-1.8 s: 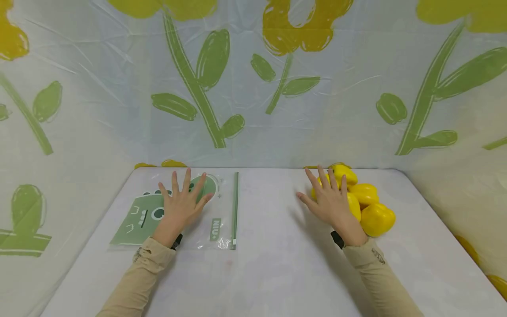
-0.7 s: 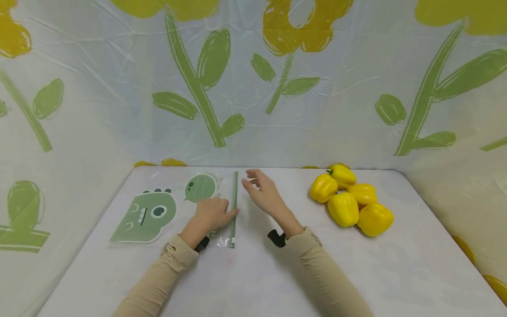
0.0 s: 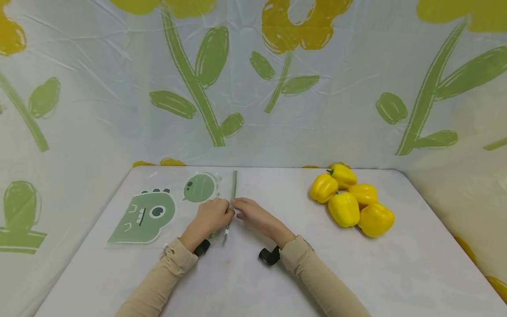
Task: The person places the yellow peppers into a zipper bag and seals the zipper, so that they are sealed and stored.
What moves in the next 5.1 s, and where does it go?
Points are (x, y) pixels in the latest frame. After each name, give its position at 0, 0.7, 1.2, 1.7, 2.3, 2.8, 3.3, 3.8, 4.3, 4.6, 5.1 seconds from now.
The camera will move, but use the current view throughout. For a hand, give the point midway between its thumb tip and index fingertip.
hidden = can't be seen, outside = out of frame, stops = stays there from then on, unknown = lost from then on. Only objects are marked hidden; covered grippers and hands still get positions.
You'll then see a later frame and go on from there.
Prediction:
yellow bell pepper: (323, 188) (323, 188) (323, 188) (323, 188) (323, 188) (323, 187) (311, 190) (300, 191) (298, 192) (297, 185) (264, 160)
right hand: (232, 203) (232, 206) (235, 204) (237, 202) (293, 165) (333, 182) (317, 187) (304, 189) (300, 195) (298, 187) (263, 162)

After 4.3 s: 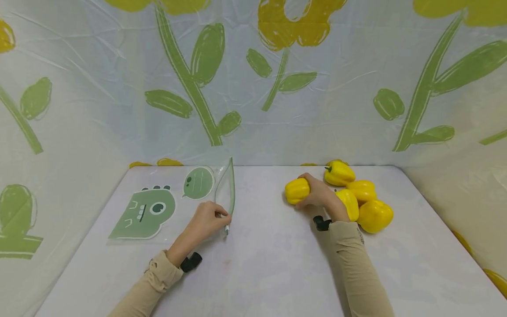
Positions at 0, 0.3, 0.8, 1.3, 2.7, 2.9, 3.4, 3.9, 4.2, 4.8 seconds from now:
yellow bell pepper: (297, 190) (295, 183) (263, 159) (233, 185) (225, 181) stops
right hand: (298, 193) (296, 185) (262, 160) (232, 188) (229, 183) (231, 184) (231, 184) (242, 182) (289, 165) (338, 193)

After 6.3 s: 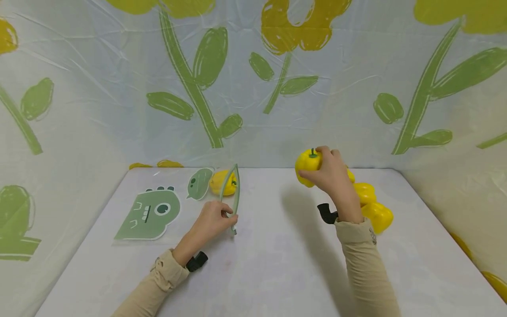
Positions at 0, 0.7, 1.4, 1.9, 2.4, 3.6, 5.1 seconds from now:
yellow bell pepper: (310, 167) (257, 167) (238, 198) (234, 199) (229, 200) (216, 199) (213, 198)
yellow bell pepper: (349, 176) (349, 176) (349, 176) (349, 176) (349, 176) (349, 176) (333, 176)
right hand: (310, 161) (261, 165) (243, 196) (239, 200) (240, 202) (236, 200) (330, 172)

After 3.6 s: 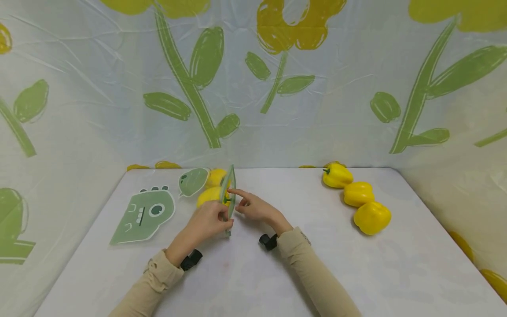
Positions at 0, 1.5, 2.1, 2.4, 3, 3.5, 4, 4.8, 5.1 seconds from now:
yellow bell pepper: (337, 175) (330, 175) (317, 155) (305, 138) (275, 144) (247, 176) (237, 184) (233, 185) (232, 183)
right hand: (233, 200) (328, 171) (316, 156) (302, 139) (282, 138) (252, 170) (242, 180) (242, 186) (240, 186)

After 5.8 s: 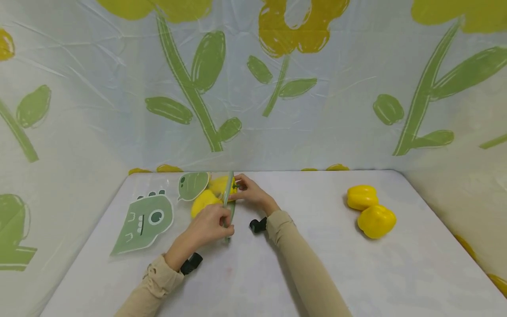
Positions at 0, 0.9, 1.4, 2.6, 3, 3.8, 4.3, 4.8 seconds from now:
yellow bell pepper: (376, 221) (376, 221) (376, 221) (376, 221) (376, 221) (381, 222) (373, 183) (305, 150)
right hand: (230, 190) (226, 189) (232, 189) (379, 171) (398, 211) (383, 224) (373, 185) (304, 151)

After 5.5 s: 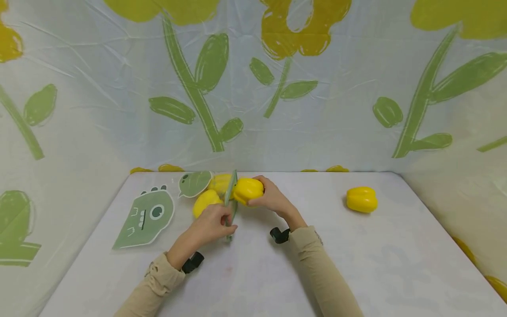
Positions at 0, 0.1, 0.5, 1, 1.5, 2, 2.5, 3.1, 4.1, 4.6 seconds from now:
yellow bell pepper: (248, 190) (245, 196) (232, 204) (230, 206) (222, 203) (218, 202) stops
right hand: (249, 194) (246, 199) (235, 207) (249, 208) (238, 207) (234, 208) (241, 198) (350, 146) (367, 197) (366, 196)

